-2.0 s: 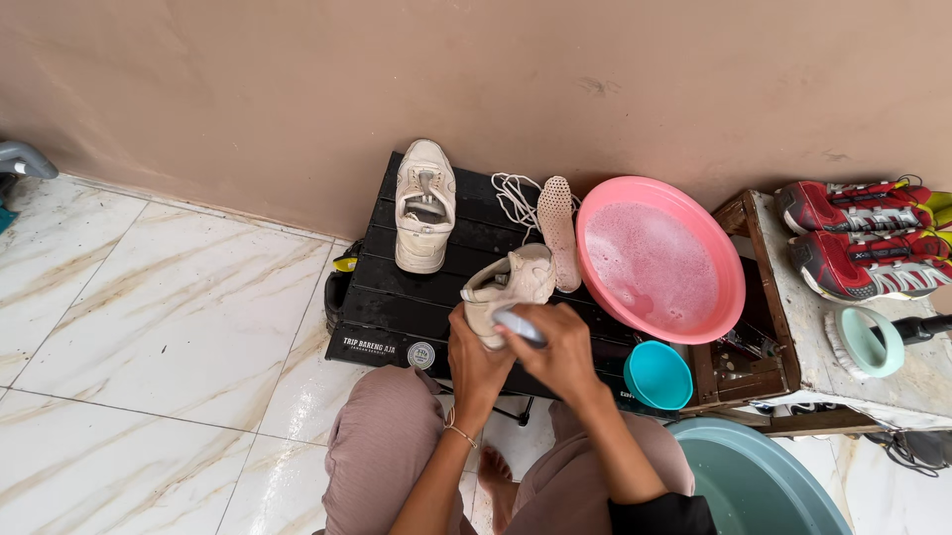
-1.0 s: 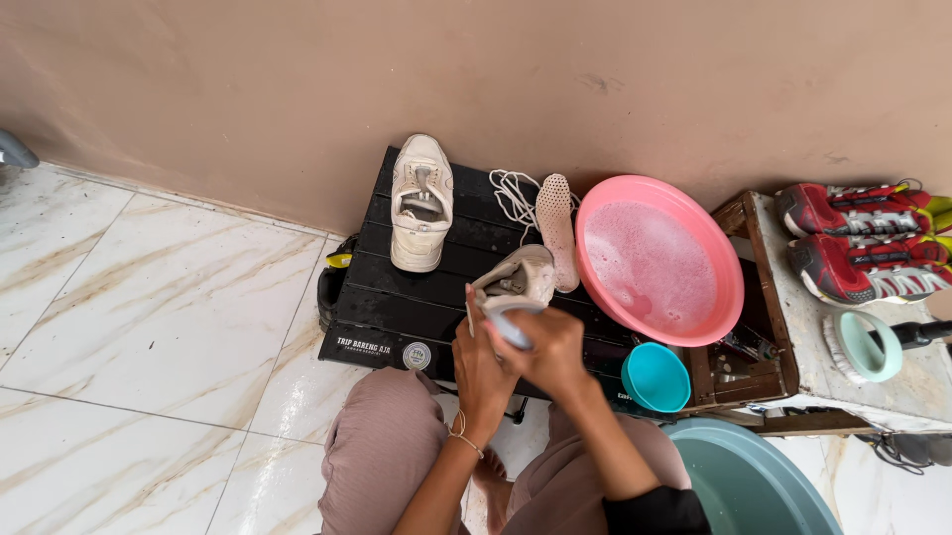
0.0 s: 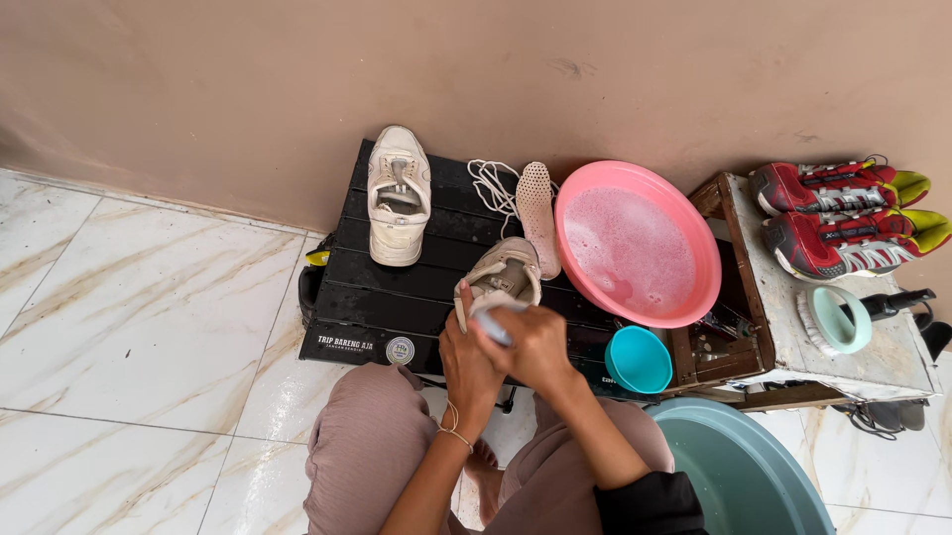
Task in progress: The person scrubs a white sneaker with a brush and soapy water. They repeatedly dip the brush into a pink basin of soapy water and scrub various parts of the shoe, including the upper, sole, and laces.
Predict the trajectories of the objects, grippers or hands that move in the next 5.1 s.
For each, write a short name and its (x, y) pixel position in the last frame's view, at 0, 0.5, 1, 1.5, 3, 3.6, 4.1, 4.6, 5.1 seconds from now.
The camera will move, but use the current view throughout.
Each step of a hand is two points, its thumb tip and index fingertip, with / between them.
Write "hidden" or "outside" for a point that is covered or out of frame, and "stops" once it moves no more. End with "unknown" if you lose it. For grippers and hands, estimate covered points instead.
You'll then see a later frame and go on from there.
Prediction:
small grey-blue scrub brush: (492, 324) (512, 320) (537, 320) (513, 342) (536, 334) (540, 328) (517, 342) (534, 328) (546, 335)
left hand: (508, 341)/(461, 287) (505, 364)/(467, 310) (484, 317)/(466, 322) (480, 315)/(466, 321) (481, 326)/(469, 334) stops
right hand: (472, 323)/(483, 316) (502, 317)/(513, 318) (518, 316)/(529, 318) (500, 349)/(503, 346) (518, 337)/(519, 333) (526, 327)/(529, 329) (500, 355)/(497, 350) (519, 338)/(523, 339) (529, 337)/(531, 332)

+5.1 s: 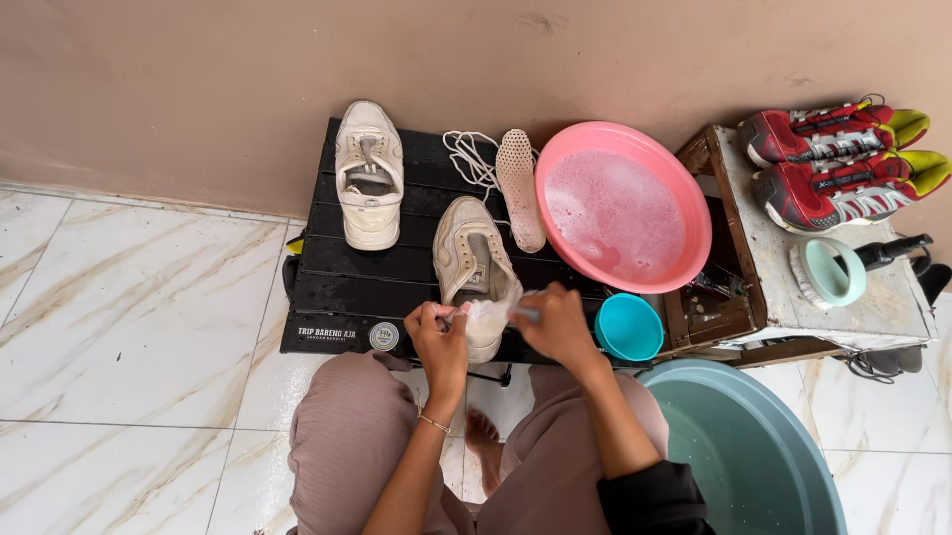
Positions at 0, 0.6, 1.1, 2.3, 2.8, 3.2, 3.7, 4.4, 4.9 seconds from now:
white sneaker: (476, 276) (474, 276) (475, 274) (473, 277) (457, 267) (469, 274) (447, 268) (466, 280) (452, 276)
small grey-blue scrub brush: (527, 312) (523, 305) (512, 323) (536, 302) (477, 309) (499, 293) (481, 331) (486, 336) (521, 294)
left hand: (462, 307)/(451, 314) (461, 305)/(451, 314) (459, 305)/(450, 314) (494, 328)/(454, 281) (441, 303)/(427, 300) (454, 314)/(444, 306) (412, 305)/(403, 307) (472, 337)/(430, 299) (443, 315)/(407, 312)
right hand: (510, 315)/(512, 310) (510, 313)/(514, 319) (495, 337)/(495, 336) (531, 292)/(534, 289) (462, 320)/(470, 301) (480, 292)/(500, 291) (458, 331)/(478, 338) (476, 337)/(481, 324) (522, 306)/(531, 290)

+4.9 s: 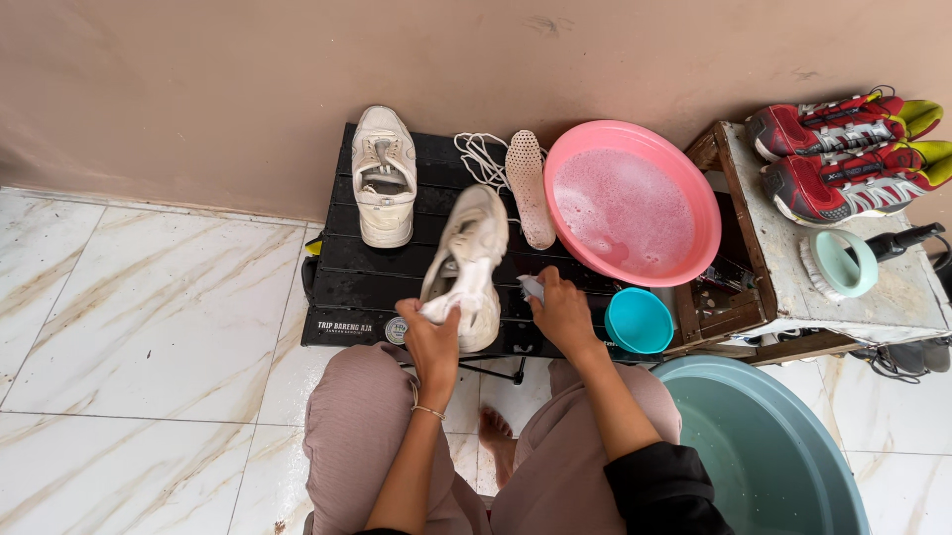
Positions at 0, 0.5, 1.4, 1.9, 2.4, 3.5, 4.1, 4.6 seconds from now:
white sneaker: (466, 272) (455, 263) (449, 256) (450, 254) (454, 252) (459, 255) (442, 256) (481, 266)
small grey-blue scrub brush: (533, 288) (502, 310) (485, 287) (474, 337) (496, 309) (514, 306) (497, 282) (471, 339)
left hand: (457, 309)/(423, 307) (447, 306)/(423, 318) (439, 314)/(435, 316) (440, 312)/(433, 318) (456, 303)/(439, 318) (461, 308)/(454, 322) (464, 291)/(422, 307) (465, 318)/(435, 280)
right hand: (534, 300)/(543, 284) (473, 311)/(494, 309) (469, 291)/(491, 285) (455, 351)/(473, 345) (477, 312)/(493, 311) (502, 308)/(521, 313) (483, 279)/(501, 294) (455, 353)/(471, 346)

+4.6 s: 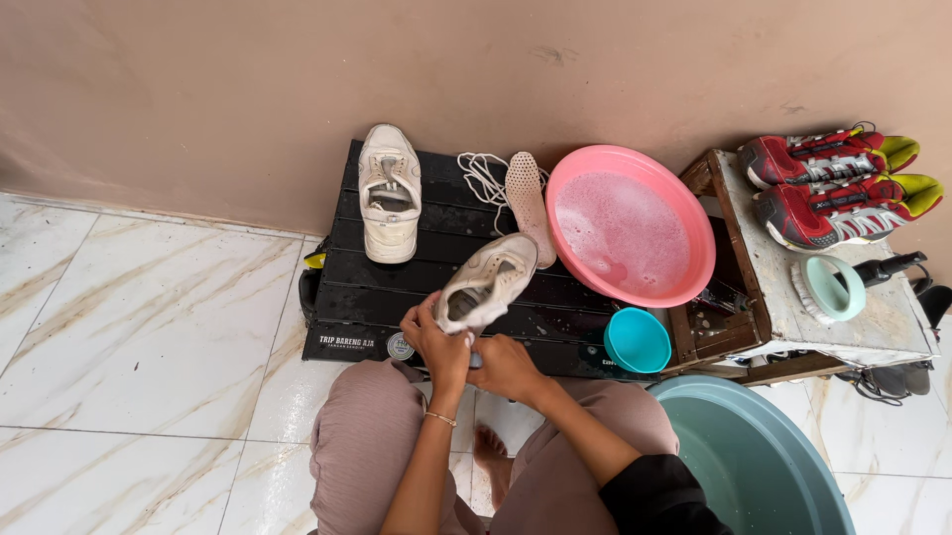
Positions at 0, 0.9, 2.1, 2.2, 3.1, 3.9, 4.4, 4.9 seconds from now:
white sneaker: (485, 285) (481, 290) (480, 287) (482, 283) (480, 295) (475, 293) stops
small grey-blue scrub brush: (474, 358) (469, 327) (495, 281) (474, 307) (509, 272) (479, 316) (497, 282) (505, 277)
left hand: (468, 337)/(439, 299) (435, 309)/(429, 266) (442, 314)/(452, 256) (450, 319)/(467, 265) (466, 283)/(466, 282) (459, 281)/(464, 274) (461, 276)/(461, 269) (455, 284)/(466, 276)
right hand: (458, 372)/(474, 365) (460, 332)/(468, 325) (482, 280)/(499, 284) (462, 311)/(473, 307) (497, 279)/(501, 272) (467, 328)/(465, 326) (482, 298)/(487, 298) (498, 281)/(499, 283)

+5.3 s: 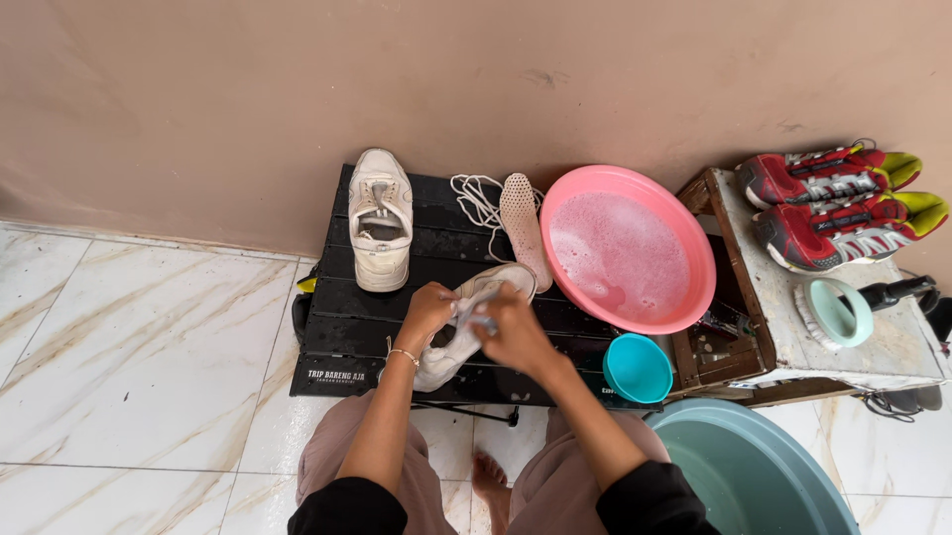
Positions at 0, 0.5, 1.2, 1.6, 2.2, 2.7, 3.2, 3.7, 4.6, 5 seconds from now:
white sneaker: (469, 320) (471, 320) (470, 318) (471, 319) (474, 316) (468, 321) (475, 318) (481, 317) (486, 330) (457, 312)
small grey-blue scrub brush: (485, 318) (494, 302) (478, 347) (477, 359) (463, 369) (503, 329) (499, 340) (527, 306) (512, 330) (506, 303)
left hand: (455, 305)/(462, 298) (456, 306)/(464, 295) (457, 306)/(462, 296) (459, 302)/(461, 294) (459, 300)/(460, 293) (460, 300)/(464, 293) (457, 302)/(461, 294) (483, 340)/(471, 280) (465, 364)/(460, 298) (429, 343)/(380, 321)
right hand: (468, 328)/(464, 326) (487, 310)/(492, 311) (461, 363)/(464, 358) (460, 370)/(464, 367) (450, 385)/(455, 380) (488, 341)/(496, 338) (482, 350)/(492, 345) (520, 305)/(524, 301) (501, 330)/(508, 328) (489, 313)/(498, 303)

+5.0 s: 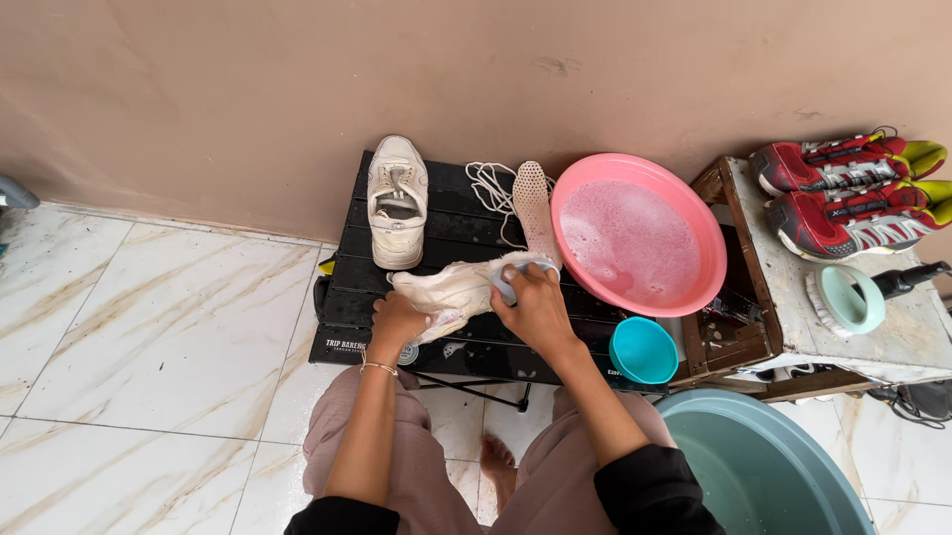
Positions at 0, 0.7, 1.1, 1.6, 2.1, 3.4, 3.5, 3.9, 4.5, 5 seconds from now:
white sneaker: (466, 293) (491, 292) (494, 291) (493, 297) (474, 291) (482, 304) stops
small grey-blue scrub brush: (510, 279) (484, 318) (481, 329) (559, 277) (526, 292) (507, 296) (543, 279) (545, 276) (503, 308) (545, 284)
left hand: (438, 321)/(393, 299) (452, 301)/(417, 291) (455, 301)/(424, 293) (453, 302)/(422, 288) (426, 300)/(395, 280) (440, 314)/(415, 273) (441, 317)/(415, 277) (450, 314)/(425, 278) (444, 315)/(425, 278) (440, 311)/(420, 275)
right hand: (494, 288)/(503, 279) (464, 330)/(479, 315) (464, 336)/(477, 328) (543, 275)/(563, 274) (514, 293)/(530, 288) (488, 302)/(497, 296) (529, 278)/(542, 273) (533, 278)/(547, 272) (487, 313)/(497, 303) (532, 287)/(546, 279)

